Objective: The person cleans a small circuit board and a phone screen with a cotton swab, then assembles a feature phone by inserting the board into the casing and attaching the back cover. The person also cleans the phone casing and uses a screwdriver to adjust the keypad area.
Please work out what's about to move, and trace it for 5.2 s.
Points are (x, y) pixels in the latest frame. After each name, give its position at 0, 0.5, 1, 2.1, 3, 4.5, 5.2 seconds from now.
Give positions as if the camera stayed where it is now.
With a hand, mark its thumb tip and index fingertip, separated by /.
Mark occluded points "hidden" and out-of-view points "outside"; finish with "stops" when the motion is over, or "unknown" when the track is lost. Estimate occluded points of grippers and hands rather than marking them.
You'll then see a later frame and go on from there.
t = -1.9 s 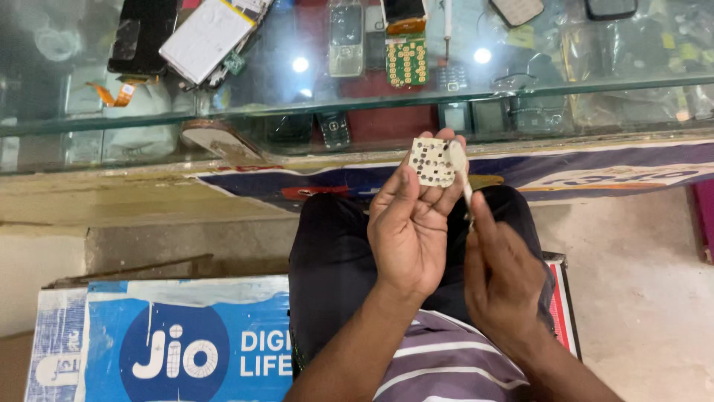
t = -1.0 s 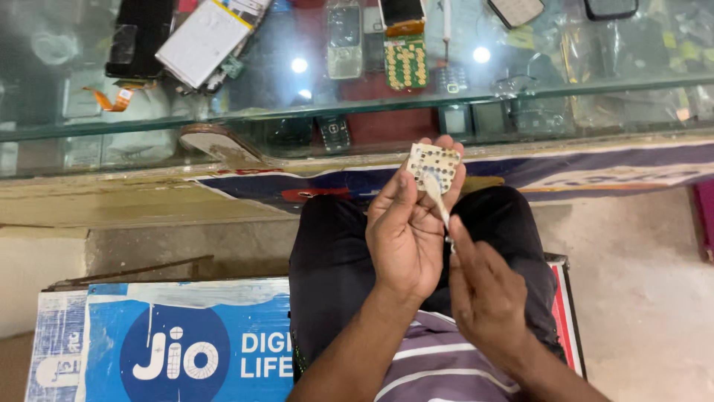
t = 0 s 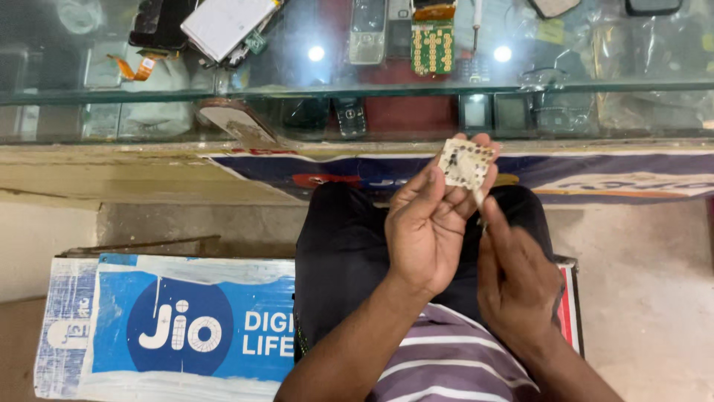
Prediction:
white keypad dome sheet: (465, 164) (446, 155) (451, 159) (454, 165) (433, 201) (415, 198) (459, 167)
white and blue toothbrush: (482, 208) (460, 216) (458, 209) (495, 197) (472, 222) (467, 247) (492, 212)
left hand: (432, 166)/(461, 135) (417, 163)/(443, 131) (420, 162)/(449, 133) (425, 166)/(453, 137) (391, 153)/(443, 157) (375, 149)/(413, 157) (439, 174)/(451, 149)
right hand: (484, 231)/(486, 196) (470, 241)/(470, 205) (474, 241)/(469, 203) (501, 232)/(501, 197) (483, 251)/(480, 216) (481, 273)/(479, 243) (496, 238)/(500, 206)

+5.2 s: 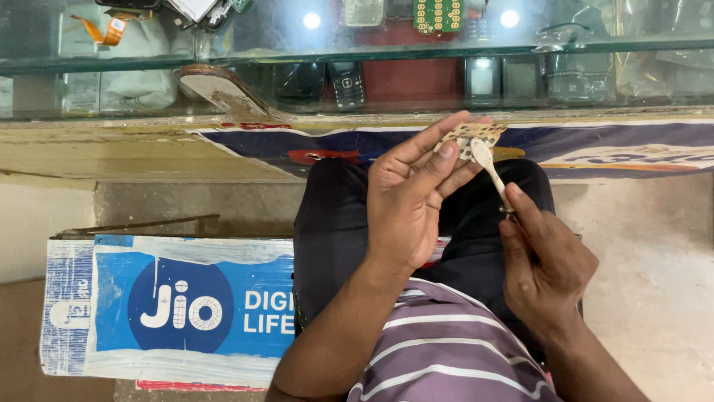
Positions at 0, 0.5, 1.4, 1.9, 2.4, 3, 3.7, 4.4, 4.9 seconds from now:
white keypad dome sheet: (470, 140) (508, 183) (501, 187) (442, 137) (448, 62) (455, 60) (450, 49) (455, 57) (452, 59)
white and blue toothbrush: (503, 195) (573, 175) (624, 220) (646, 51) (663, 19) (679, 25) stops
left hand: (446, 148)/(462, 117) (485, 180)/(481, 163) (482, 185)/(473, 158) (425, 145)/(422, 135) (430, 45)/(447, 27) (452, 95)/(442, 38) (440, 74)/(439, 27) (435, 66)/(431, 48) (439, 62)/(440, 32)
right hand: (503, 219)/(511, 186) (521, 220)/(530, 193) (568, 219)/(587, 197) (656, 87)/(660, 66) (668, 72)/(680, 46) (665, 76)/(695, 39) (477, 97)/(480, 66) (481, 99)/(479, 72) (479, 98)/(480, 74)

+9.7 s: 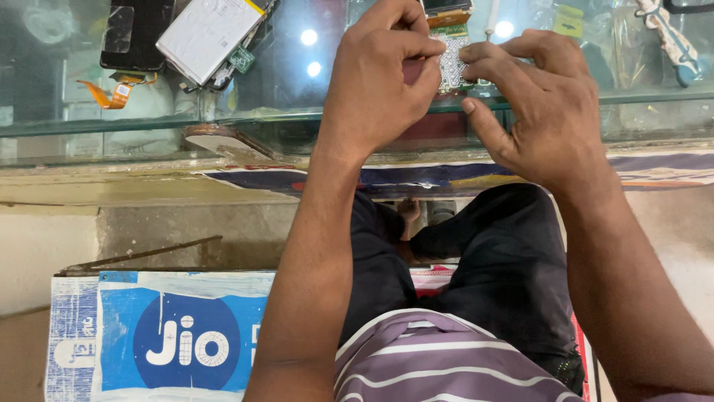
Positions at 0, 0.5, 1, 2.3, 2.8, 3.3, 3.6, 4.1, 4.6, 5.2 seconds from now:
white keypad dome sheet: (452, 64) (451, 63) (450, 62) (448, 63) (447, 63) (446, 63) (443, 65) (440, 55) (444, 56) (429, 65)
phone circuit board with screen: (448, 25) (448, 25) (448, 25) (448, 25) (448, 25) (448, 25) (448, 25) (448, 25) (455, 21) (459, 35)
left hand: (437, 58)/(441, 45) (435, 57)/(439, 42) (437, 58)/(438, 45) (438, 51)/(437, 35) (436, 56)/(434, 39) (436, 54)/(435, 40) (412, 9)/(397, 9) outside outside outside
right hand: (473, 101)/(476, 76) (474, 100)/(472, 77) (478, 103)/(475, 77) (476, 101)/(477, 83) (477, 101)/(473, 82) (474, 102)/(469, 81) (478, 105)/(474, 84) (473, 93)/(468, 71) (476, 94)/(473, 74) (478, 95)/(480, 63)

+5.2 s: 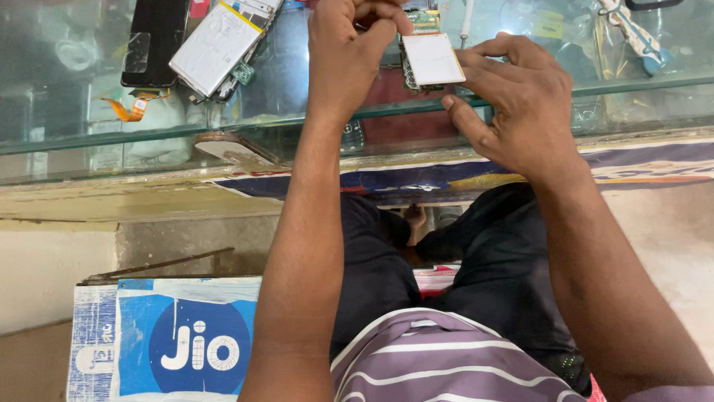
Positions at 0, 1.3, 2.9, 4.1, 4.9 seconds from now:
white keypad dome sheet: (411, 74) (425, 69) (422, 72) (430, 75) (431, 77)
phone circuit board with screen: (427, 45) (426, 37) (419, 35) (423, 29) (435, 20)
left hand: (388, 19)/(401, 16) (417, 35)/(408, 24) (422, 28)/(396, 4) (433, 26)/outside (437, 28)/(431, 6)
right hand: (456, 98)/(455, 69) (454, 99)/(450, 79) (454, 101)/(449, 84) unknown

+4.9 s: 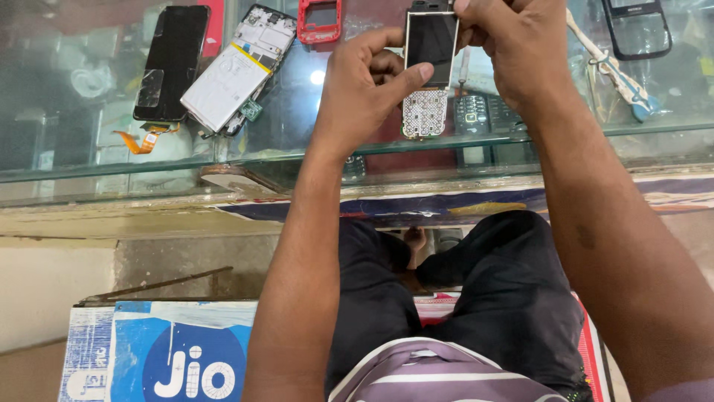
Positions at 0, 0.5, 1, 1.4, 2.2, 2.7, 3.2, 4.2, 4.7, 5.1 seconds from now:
white keypad dome sheet: (424, 113) (427, 119) (425, 120) (424, 121) (427, 123) (423, 123) (397, 124) (388, 143) stops
white and blue toothbrush: (605, 63) (605, 63) (605, 63) (605, 63) (605, 63) (605, 63) (605, 63) (485, 146) (486, 125) (485, 122)
phone circuit board with screen: (428, 67) (433, 73) (430, 73) (431, 76) (431, 77) (430, 75) (413, 81) (419, 109) stops
left hand: (429, 71)/(424, 51) (432, 77)/(425, 49) (430, 75)/(422, 55) (432, 79)/(423, 60) (424, 63)/(424, 71) (425, 62)/(423, 67) (409, 65)/(415, 57) (426, 98)/(433, 91) stops
right hand: (463, 10)/(461, 14) (465, 11)/(464, 19) (460, 17)/(460, 20) (462, 12)/(458, 14) (485, 9)/(465, 23) (483, 13)/(471, 31) (619, 96)/(620, 65) (501, 149)/(502, 123) (503, 146)/(506, 116) (496, 146)/(500, 117)

